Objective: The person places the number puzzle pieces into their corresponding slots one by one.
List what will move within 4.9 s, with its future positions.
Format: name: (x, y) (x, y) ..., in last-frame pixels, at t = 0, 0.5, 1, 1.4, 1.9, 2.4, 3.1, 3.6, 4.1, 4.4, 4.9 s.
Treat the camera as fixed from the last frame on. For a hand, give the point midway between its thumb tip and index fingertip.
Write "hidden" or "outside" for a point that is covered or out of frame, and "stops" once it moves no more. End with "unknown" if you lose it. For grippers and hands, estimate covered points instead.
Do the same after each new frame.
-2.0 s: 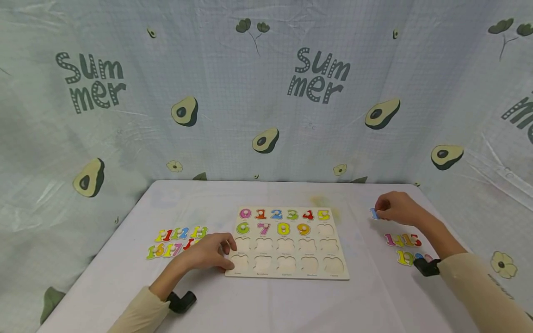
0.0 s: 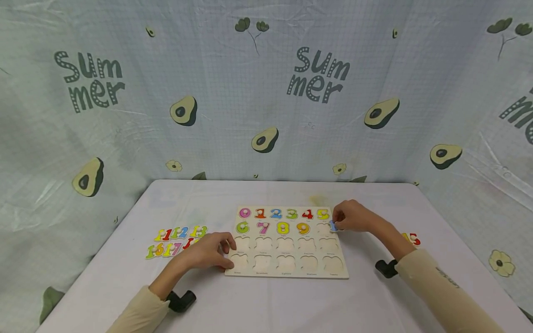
blue and pink number 10 piece: (334, 226) (331, 226) (330, 228) (330, 228) (330, 228) (328, 228) stops
right hand: (331, 225) (328, 227) (327, 228) (327, 229) (326, 228) (325, 228) (321, 229) (320, 230) (319, 230) (320, 230) (326, 236)

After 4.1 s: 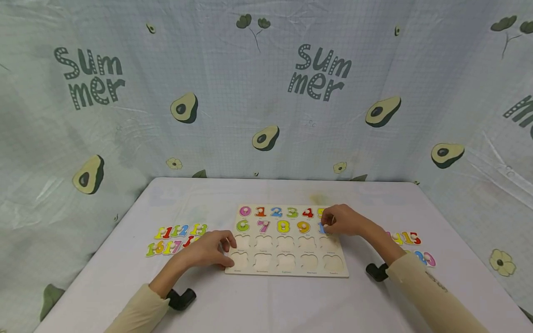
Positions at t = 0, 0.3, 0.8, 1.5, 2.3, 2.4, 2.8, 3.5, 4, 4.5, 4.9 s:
yellow and red number 11 piece: (164, 233) (164, 233) (164, 233) (164, 233) (164, 233) (165, 233) (166, 233) (165, 228) (177, 223) (189, 223) (201, 225)
left hand: (231, 257) (231, 256) (231, 255) (202, 220) (160, 228) (160, 230) (161, 232) (160, 228) (172, 225) (184, 224) (196, 225)
right hand: (320, 228) (320, 228) (327, 234) (331, 243) (332, 247) unknown

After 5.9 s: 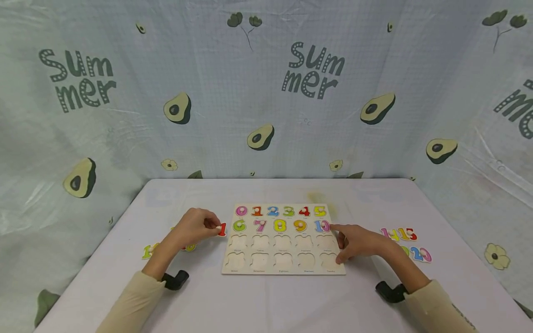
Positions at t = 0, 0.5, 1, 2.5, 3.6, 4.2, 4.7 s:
yellow and red number 11 piece: (221, 229) (231, 235) (235, 239) (242, 242) stops
left hand: (216, 230) (226, 234) (231, 238) (237, 242) (237, 243) (212, 226) (186, 226)

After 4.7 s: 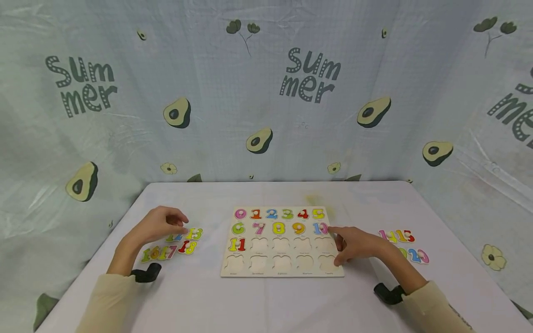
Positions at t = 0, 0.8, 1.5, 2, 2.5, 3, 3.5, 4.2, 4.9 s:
green and blue number 12 piece: (175, 238) (178, 237) (178, 235) (178, 236) (180, 232) (189, 230) (202, 231) (215, 231) (228, 233)
left hand: (185, 229) (177, 238) (173, 235) (173, 235) (175, 232) (185, 231) (199, 231) (211, 231) (222, 233)

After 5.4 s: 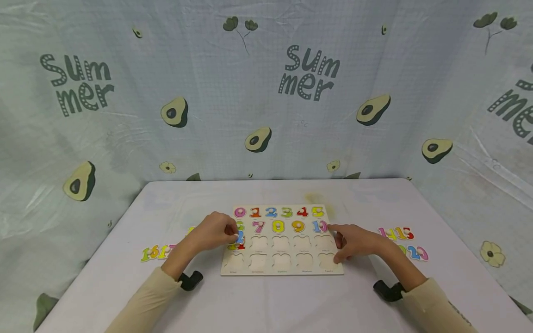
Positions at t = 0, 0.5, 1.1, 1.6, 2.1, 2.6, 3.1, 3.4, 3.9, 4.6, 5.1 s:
green and blue number 12 piece: (239, 238) (248, 240) (253, 243) (255, 243) stops
left hand: (234, 238) (243, 240) (249, 242) (251, 243) (255, 243) (258, 242) (258, 242) (258, 242) (259, 243) (238, 231) (204, 222)

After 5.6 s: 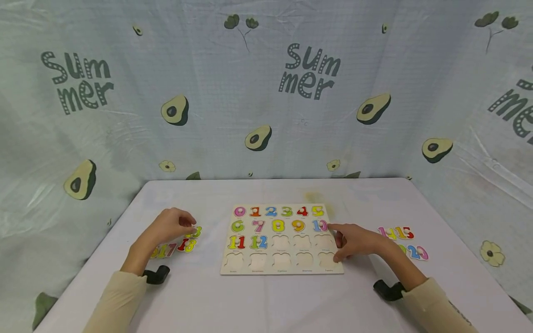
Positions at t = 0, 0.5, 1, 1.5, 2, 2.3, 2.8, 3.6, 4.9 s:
yellow and green number 13 piece: (195, 232) (196, 232) (196, 232) (196, 229) (199, 227) (202, 226) (210, 227) (228, 230) (267, 237)
left hand: (192, 229) (192, 232) (192, 232) (193, 228) (195, 227) (198, 227) (206, 227) (223, 230) (262, 235)

